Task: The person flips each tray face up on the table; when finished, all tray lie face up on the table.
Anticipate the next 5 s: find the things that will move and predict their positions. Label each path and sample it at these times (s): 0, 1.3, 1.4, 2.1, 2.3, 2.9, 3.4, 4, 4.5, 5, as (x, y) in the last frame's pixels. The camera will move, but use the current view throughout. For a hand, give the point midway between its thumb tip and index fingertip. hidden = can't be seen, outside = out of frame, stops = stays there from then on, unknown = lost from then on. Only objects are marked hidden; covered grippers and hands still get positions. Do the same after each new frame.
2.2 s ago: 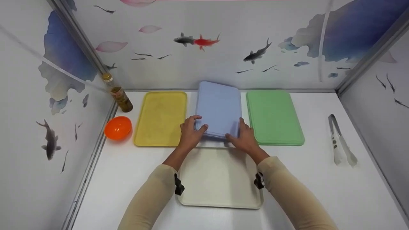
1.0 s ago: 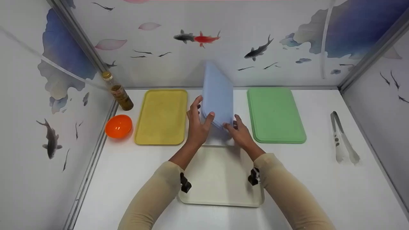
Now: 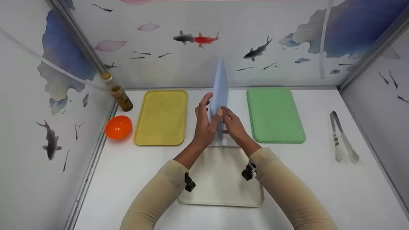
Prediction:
light blue tray: (220, 93) (227, 93) (227, 93) (229, 96) (230, 96) (234, 98) (231, 99) (224, 100) (219, 102) (217, 107)
left hand: (218, 103) (224, 101) (223, 101) (222, 106) (225, 110) (230, 113) (225, 114) (218, 115) (214, 118) (213, 123)
right hand: (225, 109) (227, 98) (228, 99) (232, 98) (235, 99) (246, 101) (249, 102) (247, 105) (244, 112) (231, 124)

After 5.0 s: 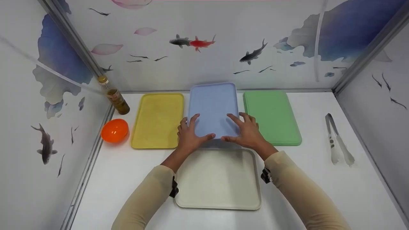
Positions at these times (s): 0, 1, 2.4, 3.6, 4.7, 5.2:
left hand: (210, 125) (206, 133) (210, 139) (210, 138) (259, 136) (265, 135)
right hand: (227, 127) (228, 133) (226, 138) (231, 135) (284, 132) (290, 131)

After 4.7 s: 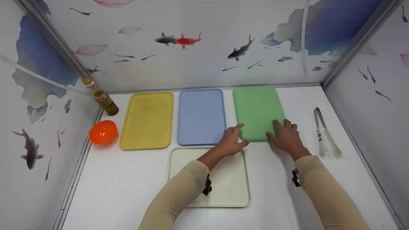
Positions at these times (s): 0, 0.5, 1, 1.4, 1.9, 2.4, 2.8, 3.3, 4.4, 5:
green tray: (259, 113) (259, 113) (259, 112) (258, 110) (257, 104) (255, 99) (254, 96) (255, 94) (262, 94) (266, 97)
left hand: (248, 133) (254, 132) (253, 129) (253, 127) (252, 120) (251, 115) (254, 114) (259, 113) (265, 111) (262, 102)
right hand: (273, 127) (279, 127) (278, 127) (277, 126) (273, 124) (268, 121) (266, 119) (265, 116) (266, 94) (270, 98)

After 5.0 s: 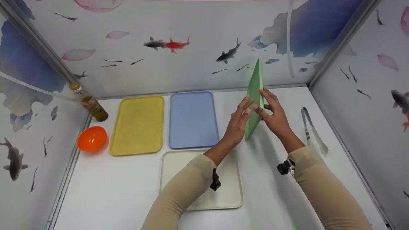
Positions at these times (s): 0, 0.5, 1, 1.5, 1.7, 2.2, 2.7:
green tray: (254, 98) (257, 98) (257, 100) (254, 102) (251, 102) (248, 103) (246, 108)
left hand: (251, 103) (253, 111) (255, 117) (246, 117) (245, 117) (242, 119) (242, 127)
right hand: (259, 99) (264, 99) (275, 101) (274, 104) (275, 106) (263, 116) (263, 124)

